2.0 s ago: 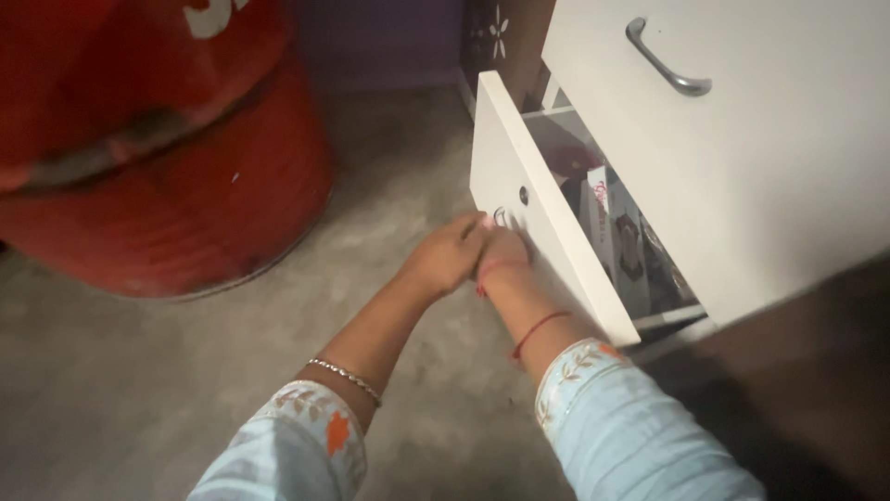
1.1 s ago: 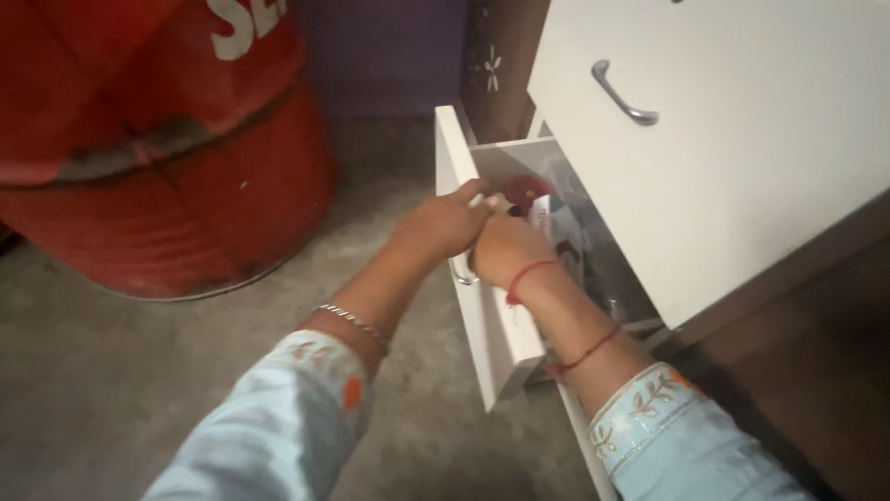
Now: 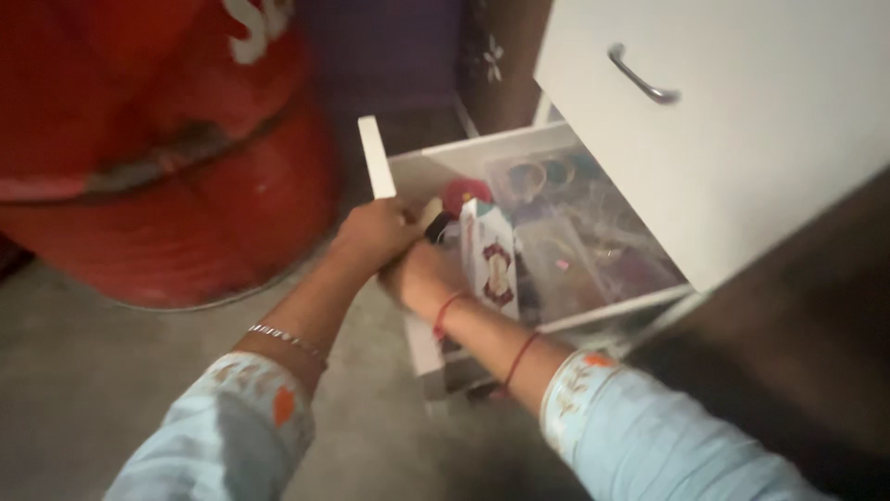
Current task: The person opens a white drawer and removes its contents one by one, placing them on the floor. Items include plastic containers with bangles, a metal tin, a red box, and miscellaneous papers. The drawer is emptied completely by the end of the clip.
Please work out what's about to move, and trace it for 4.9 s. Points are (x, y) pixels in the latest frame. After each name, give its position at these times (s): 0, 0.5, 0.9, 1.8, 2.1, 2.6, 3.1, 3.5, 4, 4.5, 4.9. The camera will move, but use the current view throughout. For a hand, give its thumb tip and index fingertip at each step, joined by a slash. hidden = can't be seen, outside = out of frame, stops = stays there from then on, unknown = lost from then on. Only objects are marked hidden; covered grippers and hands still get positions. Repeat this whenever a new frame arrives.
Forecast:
white and teal printed box: (491, 262) (491, 262) (491, 262) (458, 281) (464, 264) (404, 202) (185, 280) (167, 341) (224, 343) (213, 356) (218, 357)
clear plastic case with pink sticker: (553, 267) (553, 267) (553, 267) (528, 275) (525, 275) (483, 217) (258, 262) (232, 326) (277, 327) (299, 334) (299, 334)
left hand: (424, 224)/(412, 219) (380, 246)/(378, 226) (412, 233)/(365, 226) (448, 288)/(426, 288) (455, 254)/(431, 265) (374, 184)/(375, 196) (183, 253)/(198, 247) (163, 329)/(160, 322) (213, 339)/(201, 333) (203, 347)/(199, 346) (219, 388)/(220, 376)
right hand: (384, 268)/(389, 267) (341, 297)/(364, 281) (424, 258)/(417, 240) (497, 300)/(515, 232) (490, 289)/(514, 214) (453, 209)/(465, 159) (242, 265)/(252, 197) (219, 335)/(232, 280) (269, 349)/(266, 302) (219, 363)/(226, 323) (216, 405)/(226, 340)

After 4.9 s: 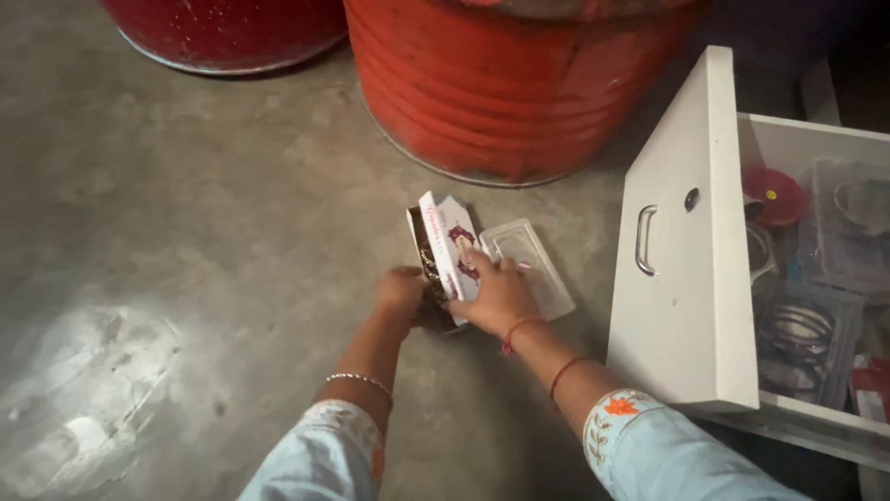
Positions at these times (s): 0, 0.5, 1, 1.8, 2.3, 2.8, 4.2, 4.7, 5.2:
white and teal printed box: (448, 256) (451, 254) (446, 256) (471, 298) stops
clear plastic case of gold bangles: outside outside outside outside (888, 288) (812, 202) (444, 227) (461, 265) (461, 265)
left hand: (424, 283)/(422, 270) (425, 281)/(425, 266) (464, 237)/(444, 221) outside outside outside/(831, 164) (457, 261)/(431, 234) (666, 126)/(656, 110) (885, 213)/(835, 187)
right hand: (449, 308)/(471, 244) (448, 320)/(464, 258) (473, 265)/(468, 239) outside outside outside (454, 276)/(465, 223) (640, 136)/(638, 125) outside

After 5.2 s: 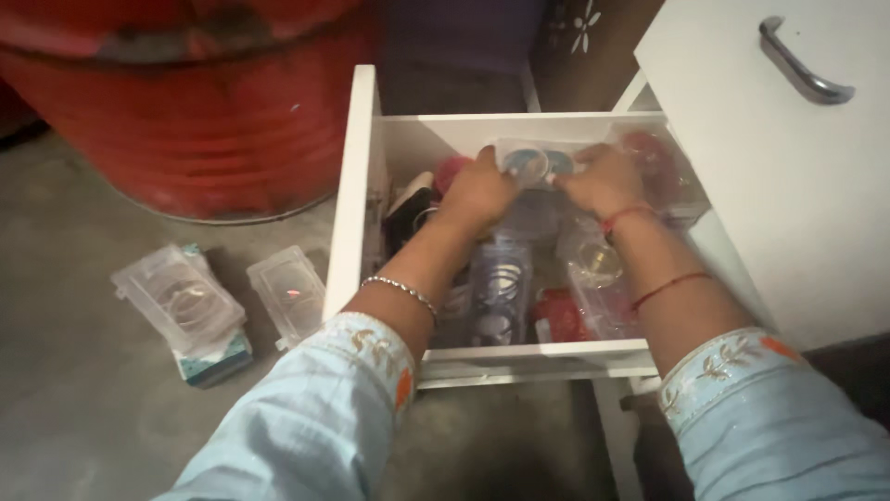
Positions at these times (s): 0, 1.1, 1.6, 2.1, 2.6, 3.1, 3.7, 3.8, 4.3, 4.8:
clear plastic case of blue bangles: (542, 166) (364, 101) (158, 199) (193, 262) (173, 273) (182, 285) stops
cream and black pouch: (410, 202) (410, 202) (410, 202) (410, 202) (410, 202) hidden hidden hidden hidden (369, 132)
left hand: (516, 169)/(491, 155) (251, 71)/(274, 91) (87, 232)/(82, 230) (143, 294)/(144, 291) (140, 287)/(126, 279) (139, 167)/(159, 144) (428, 158)/(435, 134) (434, 181)/(433, 146) (424, 198)/(435, 156) (297, 104)/(287, 39)
right hand: (551, 180)/(581, 159) (400, 86)/(407, 85) (197, 206)/(199, 194) (224, 260)/(221, 242) (222, 271)/(224, 253) (218, 158)/(212, 147) (442, 153)/(435, 137) (445, 167)/(439, 150) (443, 194)/(450, 181) (315, 93)/(315, 62)

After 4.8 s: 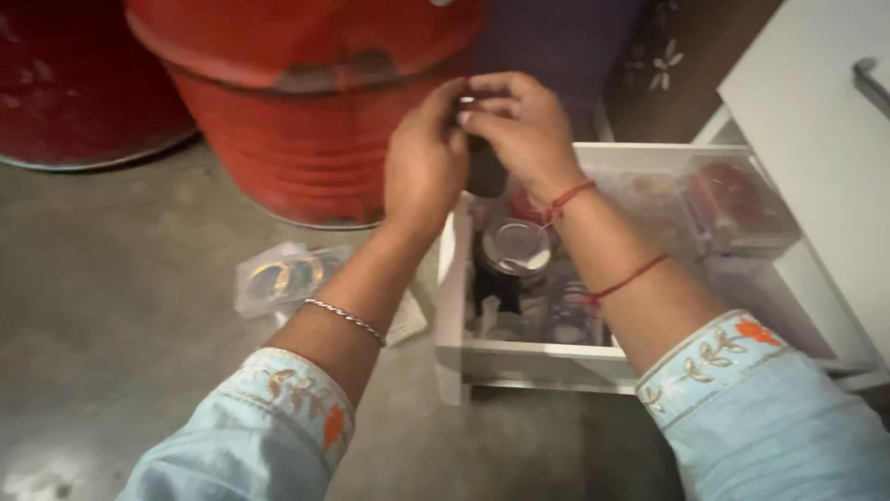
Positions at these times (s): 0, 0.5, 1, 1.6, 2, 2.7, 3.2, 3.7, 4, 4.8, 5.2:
cream and black pouch: (480, 156) (321, 183) (195, 205) stops
round steel tin: (516, 250) (516, 250) (516, 250) (543, 254) (540, 256) (559, 176) (424, 168) (322, 232) (326, 238) (334, 257) (315, 254)
round steel tin lid: (517, 244) (517, 244) (517, 244) (543, 249) (548, 225) (559, 165) (427, 153) (330, 221) (335, 228) (343, 247) (327, 242)
left hand: (456, 127)/(459, 77) (303, 160)/(275, 147) (450, 156)/(444, 142) (542, 224)/(543, 205) (547, 215)/(542, 207) (537, 137)/(515, 125) (360, 96)/(406, 106) (273, 187)/(327, 184) (281, 202)/(316, 197) (299, 227)/(310, 217) (287, 221)/(312, 204)
right hand: (468, 120)/(469, 95) (371, 187)/(368, 163) (461, 160)/(458, 149) (536, 243)/(540, 226) (520, 239)/(534, 210) (556, 162)/(572, 132) (415, 184)/(450, 82) (317, 263)/(324, 171) (323, 275)/(329, 177) (312, 248)/(357, 204) (305, 251)/(323, 192)

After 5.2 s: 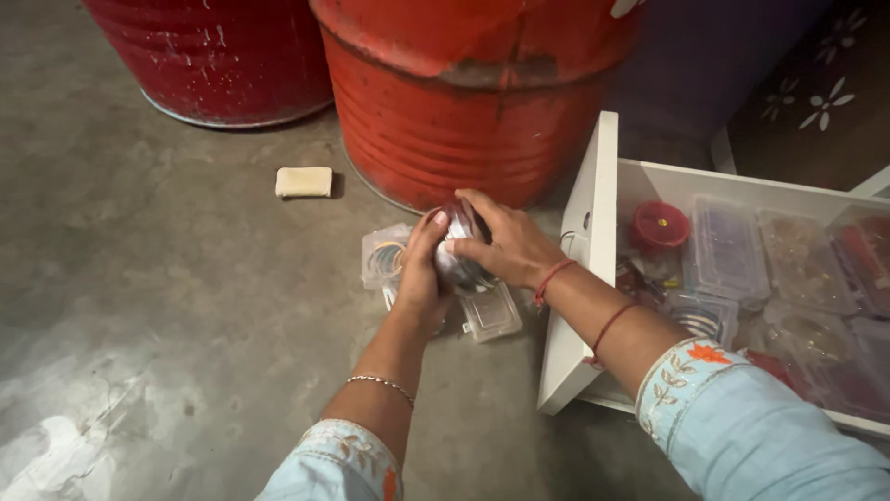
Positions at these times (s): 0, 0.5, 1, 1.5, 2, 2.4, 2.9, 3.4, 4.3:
round steel tin: (459, 250) (447, 248) (428, 253) (440, 260) (453, 281) (442, 270) stops
round steel tin lid: (470, 241) (486, 210) (481, 213) (484, 219) (462, 222) (438, 209) stops
stack of small paper packets: hidden (435, 258) (435, 258) (435, 258) (435, 258) (423, 272) (421, 240) (430, 271) (432, 260)
left hand: (439, 216)/(453, 202) (405, 219)/(437, 213) (371, 223)/(434, 218) (384, 234)/(437, 229) (410, 240)/(449, 251) (398, 240)/(434, 239) (397, 234)/(444, 239) (405, 238)/(436, 235) (401, 237)/(434, 238)
right hand: (452, 247)/(464, 191) (466, 227)/(465, 185) (490, 205)/(463, 167) (492, 208)/(467, 168) (469, 214)/(457, 192) (457, 305)/(450, 255) (464, 255)/(465, 243) (466, 289)/(460, 261) (456, 295)/(460, 263)

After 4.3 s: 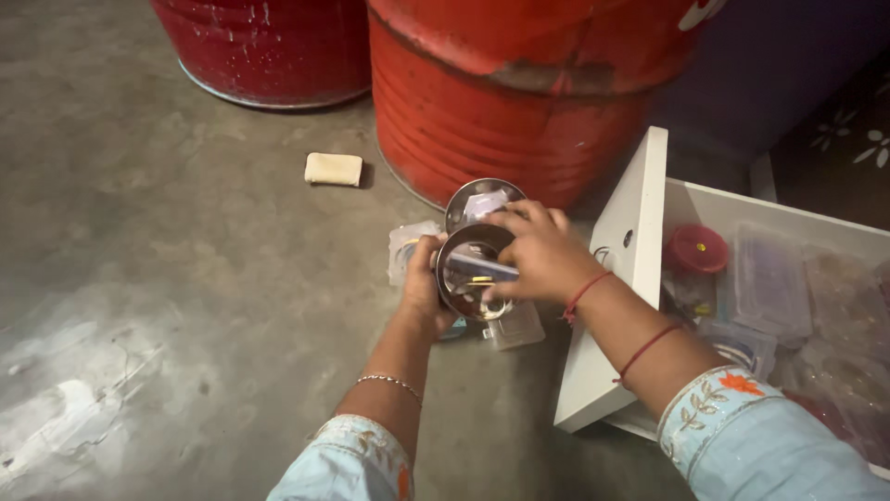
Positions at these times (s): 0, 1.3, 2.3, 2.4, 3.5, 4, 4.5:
round steel tin: (480, 273) (478, 271) (480, 262) (472, 255) (483, 248) (516, 239) (507, 244)
round steel tin lid: (485, 210) (480, 212) (484, 225) (481, 235) (491, 237) (518, 224) (508, 231)
left hand: (439, 237)/(472, 240) (432, 236)/(471, 235) (438, 225)/(470, 225) (428, 223)/(465, 221) (449, 208)/(457, 214) (493, 194)/(492, 221) (487, 184)/(476, 227)
right hand: (492, 303)/(498, 270) (507, 215)/(505, 211) (491, 254)/(505, 215) (484, 276)/(504, 230) (485, 289)/(478, 196) (524, 185)/(508, 199) (513, 196)/(504, 199)

